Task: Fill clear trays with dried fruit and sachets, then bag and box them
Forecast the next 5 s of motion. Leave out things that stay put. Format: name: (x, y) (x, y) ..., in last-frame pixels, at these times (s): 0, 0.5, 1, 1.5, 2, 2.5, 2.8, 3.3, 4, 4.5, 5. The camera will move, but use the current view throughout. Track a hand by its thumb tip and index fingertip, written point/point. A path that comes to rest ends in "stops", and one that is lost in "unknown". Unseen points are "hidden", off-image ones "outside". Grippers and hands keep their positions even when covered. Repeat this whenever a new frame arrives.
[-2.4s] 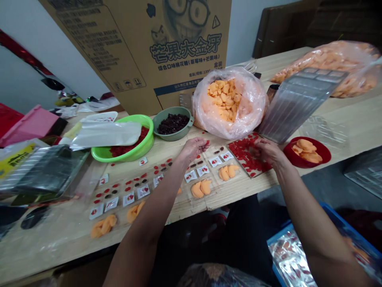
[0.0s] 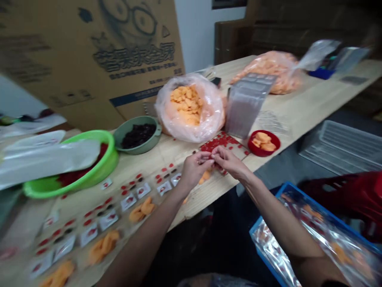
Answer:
left hand: (213, 162)/(211, 156) (178, 160)/(180, 158) (179, 154)/(182, 154) (181, 155)/(183, 147) (179, 159)/(182, 159) (175, 157)/(179, 157) (182, 163)/(184, 163) (181, 156)/(184, 158) (185, 156)/(187, 157) stops
right hand: (211, 155)/(214, 155) (190, 157)/(190, 155) (186, 156)/(186, 154) (176, 155)/(178, 153) (184, 155)/(185, 155) (192, 158)/(187, 154) (199, 156)/(194, 155) (213, 152)/(209, 147) (195, 150)/(195, 152) (202, 151)/(196, 149) (200, 155)/(194, 154)

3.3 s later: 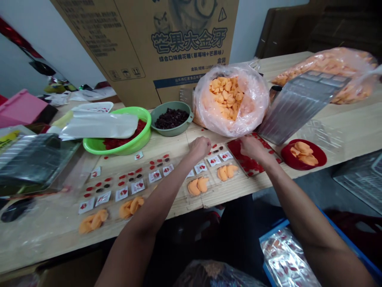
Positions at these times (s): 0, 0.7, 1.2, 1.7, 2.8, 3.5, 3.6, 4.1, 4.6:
clear tray of fruit and sachets: (161, 174) (161, 174) (161, 174) (161, 174) (161, 174) (161, 174) (161, 174) (161, 187) (150, 193)
clear tray of fruit and sachets: (196, 175) (196, 175) (196, 175) (196, 175) (196, 175) (192, 179) (190, 179) (175, 186) (139, 207)
clear tray of fruit and sachets: (222, 162) (222, 162) (222, 162) (222, 162) (222, 162) (222, 167) (220, 169) (213, 178) hidden
left hand: (209, 146)/(210, 148) (212, 147)/(214, 148) (211, 143)/(213, 145) (212, 145)/(212, 146) (207, 143)/(207, 144) (224, 210)/(224, 191) (212, 210)/(212, 191) (183, 224)/(172, 200) (66, 253)/(76, 239)
right hand: (242, 149)/(237, 144) (223, 144)/(222, 145) (230, 146)/(224, 143) (227, 149)/(221, 146) (243, 147)/(236, 141) (239, 183)/(234, 168) (233, 186)/(228, 170) (193, 200)/(181, 186) (162, 203)/(144, 191)

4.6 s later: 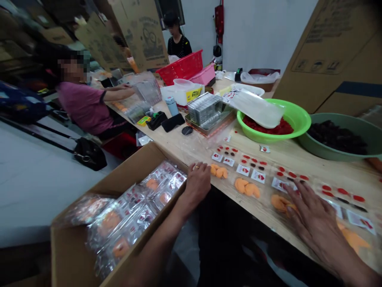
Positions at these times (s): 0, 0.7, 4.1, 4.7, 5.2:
clear tray of fruit and sachets: (222, 162) (222, 162) hidden (227, 155) (223, 160)
clear tray of fruit and sachets: (250, 175) (249, 176) (244, 169) stops
left hand: (208, 172)/(210, 167) (196, 152)/(195, 152) unknown
right hand: (290, 209)/(286, 185) (245, 184)/(235, 173) unknown

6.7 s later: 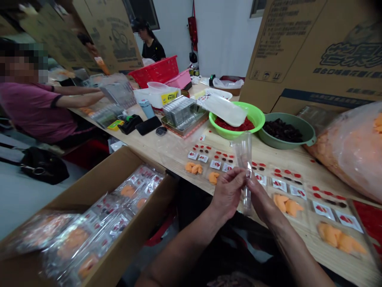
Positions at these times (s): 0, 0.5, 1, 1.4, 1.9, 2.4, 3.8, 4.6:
stack of clear plastic lids: (245, 171) (240, 170) (250, 169) (247, 160) (255, 168) (246, 170) (243, 166) (256, 177)
clear plastic lid: hidden hidden (237, 169) (226, 173) (192, 147) (199, 159) (203, 155) (203, 155)
right hand: (249, 180)/(238, 164) (244, 176)/(232, 163) (244, 174)/(239, 159) (239, 168)/(253, 147) (251, 172)/(257, 157) (243, 174)/(248, 158) (248, 168)/(235, 157) (252, 170)/(245, 151)

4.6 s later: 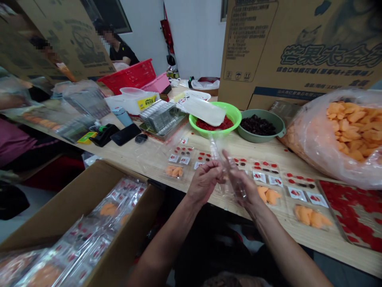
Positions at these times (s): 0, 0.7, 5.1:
stack of clear plastic lids: (235, 175) (271, 169) (244, 177)
clear plastic lid: (216, 163) (205, 170) (204, 163)
left hand: (223, 168)/(222, 170) (196, 164)/(194, 168) (250, 174)/(248, 173)
right hand: (229, 169)/(223, 151) (272, 163)/(269, 148) (248, 165)/(232, 170)

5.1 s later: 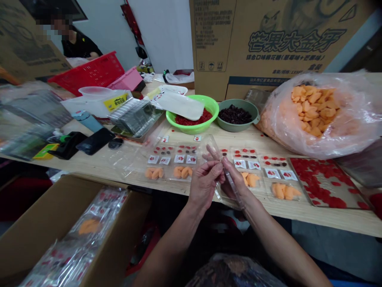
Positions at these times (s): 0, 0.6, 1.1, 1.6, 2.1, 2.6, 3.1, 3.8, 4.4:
stack of clear plastic lids: (220, 169) (224, 168) (223, 166) (226, 169) (241, 165) (255, 167) (246, 168) (246, 168) (241, 167)
clear plastic lid: hidden hidden hidden hidden (221, 168) (218, 164) (219, 162) (218, 163) (212, 159)
clear tray of fruit and sachets: hidden hidden hidden (220, 165) (220, 165) (220, 165) (220, 165) (220, 165) (213, 160)
left hand: (223, 165)/(223, 165) (228, 162)/(228, 162) (229, 162)/(229, 162) (226, 164)/(224, 165) (217, 159)/(209, 150) (230, 174)/(225, 160) (238, 157)/(235, 155) (234, 182)/(227, 166) (218, 181)/(222, 171)
right hand: (223, 157)/(210, 163) (227, 154)/(213, 152) (228, 153)/(213, 152) unknown

